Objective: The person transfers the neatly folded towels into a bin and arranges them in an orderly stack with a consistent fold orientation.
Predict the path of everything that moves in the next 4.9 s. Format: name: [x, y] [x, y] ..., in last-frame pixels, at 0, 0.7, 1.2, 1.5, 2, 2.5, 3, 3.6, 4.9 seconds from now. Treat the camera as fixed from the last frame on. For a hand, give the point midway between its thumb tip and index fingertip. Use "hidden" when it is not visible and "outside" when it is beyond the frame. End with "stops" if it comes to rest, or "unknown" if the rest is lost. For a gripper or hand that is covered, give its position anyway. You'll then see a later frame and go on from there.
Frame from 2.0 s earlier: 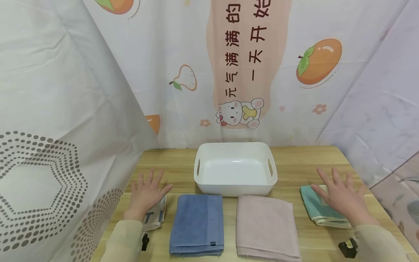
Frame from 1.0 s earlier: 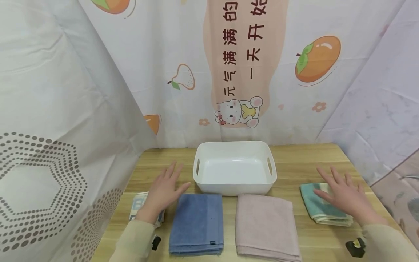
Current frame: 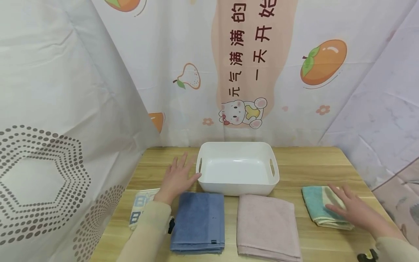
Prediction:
teal and yellow folded towel: [325, 207] [325, 207] [325, 207] [325, 207] [325, 207] [324, 206] [323, 204] [318, 199] [306, 177]
right hand: [331, 194] [330, 200] [329, 202] [329, 202] [328, 203] [328, 204] [335, 197] [332, 191] [325, 174]

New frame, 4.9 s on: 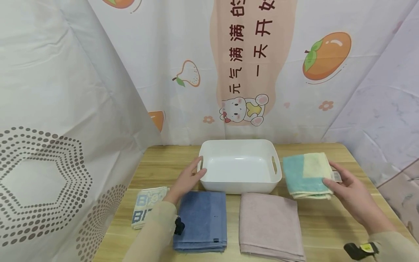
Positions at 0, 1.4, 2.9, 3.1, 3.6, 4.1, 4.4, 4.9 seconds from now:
teal and yellow folded towel: [308, 175] [268, 163] [249, 161] [248, 161] [244, 162] [243, 160] [241, 158] [238, 157]
left hand: [202, 163] [233, 159] [232, 151] [231, 151] [234, 155] [235, 154] [235, 153] [232, 155]
right hand: [328, 171] [285, 158] [265, 158] [266, 157] [261, 159] [255, 162] [252, 159] [248, 157]

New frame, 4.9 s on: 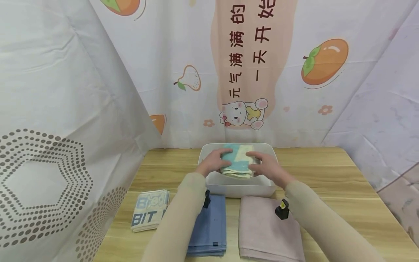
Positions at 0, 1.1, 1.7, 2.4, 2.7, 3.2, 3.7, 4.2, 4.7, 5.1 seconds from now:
teal and yellow folded towel: [238, 160] [238, 167] [236, 172] stops
left hand: [232, 158] [230, 167] [227, 168] [218, 159] [213, 158] [203, 160] [190, 162] [178, 167] [165, 171] [157, 175]
right hand: [247, 160] [246, 167] [249, 169] [266, 160] [271, 158] [277, 161] [275, 166] [276, 168] [274, 171] [273, 172]

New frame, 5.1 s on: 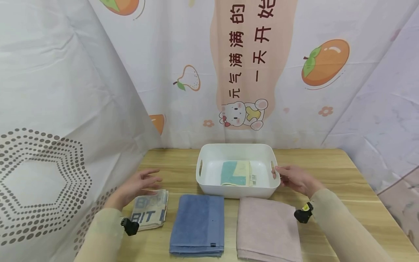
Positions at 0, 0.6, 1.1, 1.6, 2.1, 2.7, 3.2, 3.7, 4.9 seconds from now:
cream towel with blue print: [149, 210] [149, 210] [149, 210] [148, 210] [152, 209] [155, 203] [155, 194] [161, 196] [205, 206]
left hand: [156, 175] [143, 188] [136, 193] [138, 201] [141, 209] [146, 195] [151, 184] [164, 182] [206, 187]
right hand: [273, 173] [272, 172] [273, 172] [272, 172] [273, 172] [273, 172] [273, 172] [274, 170] [229, 178]

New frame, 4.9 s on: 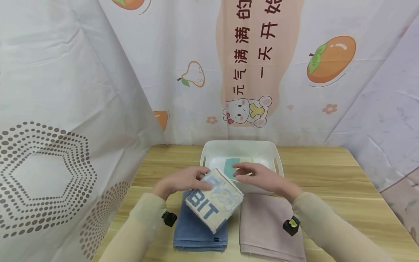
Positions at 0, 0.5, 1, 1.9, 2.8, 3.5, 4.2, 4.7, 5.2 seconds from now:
cream towel with blue print: [215, 199] [224, 202] [226, 197] [232, 173] [228, 167] [230, 163] [229, 163] [227, 163] [224, 164]
left hand: [211, 183] [221, 189] [225, 186] [216, 165] [222, 157] [219, 156] [218, 155] [216, 155] [212, 155]
right hand: [233, 174] [227, 184] [231, 186] [238, 168] [232, 176] [231, 176] [230, 176] [231, 177] [231, 180]

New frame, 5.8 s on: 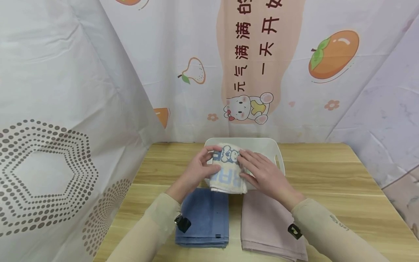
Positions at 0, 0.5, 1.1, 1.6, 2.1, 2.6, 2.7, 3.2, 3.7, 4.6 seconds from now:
cream towel with blue print: [228, 169] [231, 176] [231, 180] [231, 178] [233, 166] [237, 156] [237, 156] [239, 157] [240, 161] [240, 164]
left hand: [219, 159] [224, 166] [225, 170] [225, 167] [221, 156] [225, 148] [226, 148] [231, 154] [230, 161] [225, 157]
right hand: [237, 167] [243, 163] [245, 164] [246, 165] [251, 157] [252, 151] [250, 152] [249, 154] [249, 158] [258, 157]

